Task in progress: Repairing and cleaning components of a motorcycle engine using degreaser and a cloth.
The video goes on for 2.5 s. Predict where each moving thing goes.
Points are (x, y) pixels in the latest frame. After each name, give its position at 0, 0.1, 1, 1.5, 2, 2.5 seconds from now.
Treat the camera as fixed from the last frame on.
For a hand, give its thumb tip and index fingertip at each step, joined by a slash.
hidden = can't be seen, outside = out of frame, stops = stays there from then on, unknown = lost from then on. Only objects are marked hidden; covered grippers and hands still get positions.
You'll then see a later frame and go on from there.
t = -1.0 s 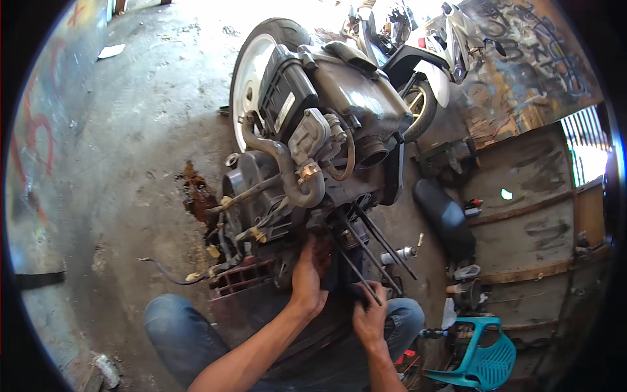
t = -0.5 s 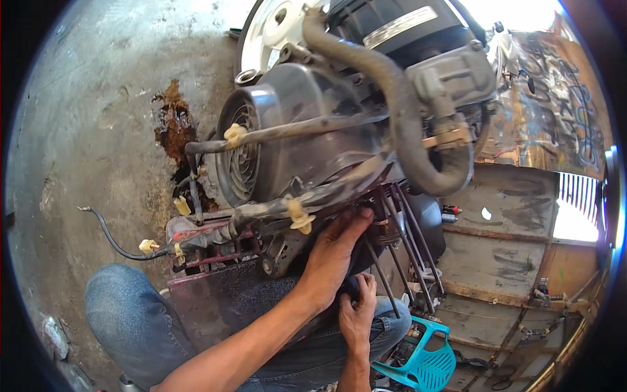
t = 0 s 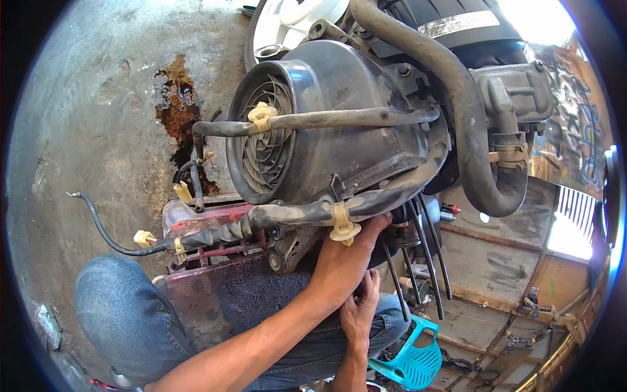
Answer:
dark cloth: (372, 261) (373, 259) (377, 256) (371, 261) (384, 259) (364, 232)
left hand: (384, 215)/(387, 223) (384, 216)/(386, 225) (383, 220)/(385, 225) (396, 271)/(368, 232) (407, 259)/(390, 222) (396, 237)/(375, 214)
right hand: (345, 291)/(357, 269) (345, 290)/(358, 268) (346, 289)/(356, 267) (348, 279)/(358, 264) (367, 276)/(366, 270) (384, 234)/(367, 215)

